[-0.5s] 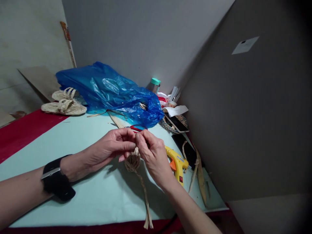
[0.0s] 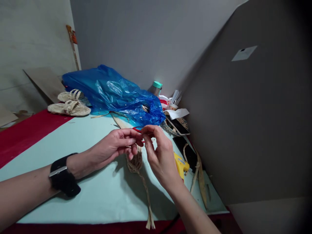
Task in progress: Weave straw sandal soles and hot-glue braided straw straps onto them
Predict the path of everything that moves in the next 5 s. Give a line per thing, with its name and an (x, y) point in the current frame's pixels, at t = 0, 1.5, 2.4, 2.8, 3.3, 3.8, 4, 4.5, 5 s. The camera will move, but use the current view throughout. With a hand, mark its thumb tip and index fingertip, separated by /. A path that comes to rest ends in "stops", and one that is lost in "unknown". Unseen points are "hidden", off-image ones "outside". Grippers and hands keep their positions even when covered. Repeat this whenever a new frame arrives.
woven straw sole with braided tail: (135, 159) (135, 159) (135, 159) (135, 159) (133, 152) (136, 147) (136, 146) (138, 149) (138, 157)
left hand: (138, 143)/(143, 139) (135, 131)/(127, 138) unknown
right hand: (146, 136)/(141, 136) (146, 142)/(141, 140) (152, 149)/(153, 145) (145, 155)/(154, 175) (132, 171)/(134, 152) (151, 146)/(144, 151) (152, 140)/(145, 144) (155, 144)/(150, 142) (161, 147)/(152, 142)

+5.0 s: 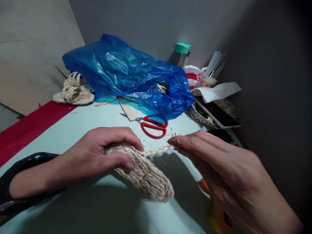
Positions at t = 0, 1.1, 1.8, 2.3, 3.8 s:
woven straw sole with braided tail: (141, 173) (138, 170) (130, 140) (134, 152) (131, 151)
left hand: (134, 159)/(140, 153) (135, 159)/(141, 146) (130, 132)/(127, 121) (133, 144)/(131, 130) (127, 144)/(128, 129)

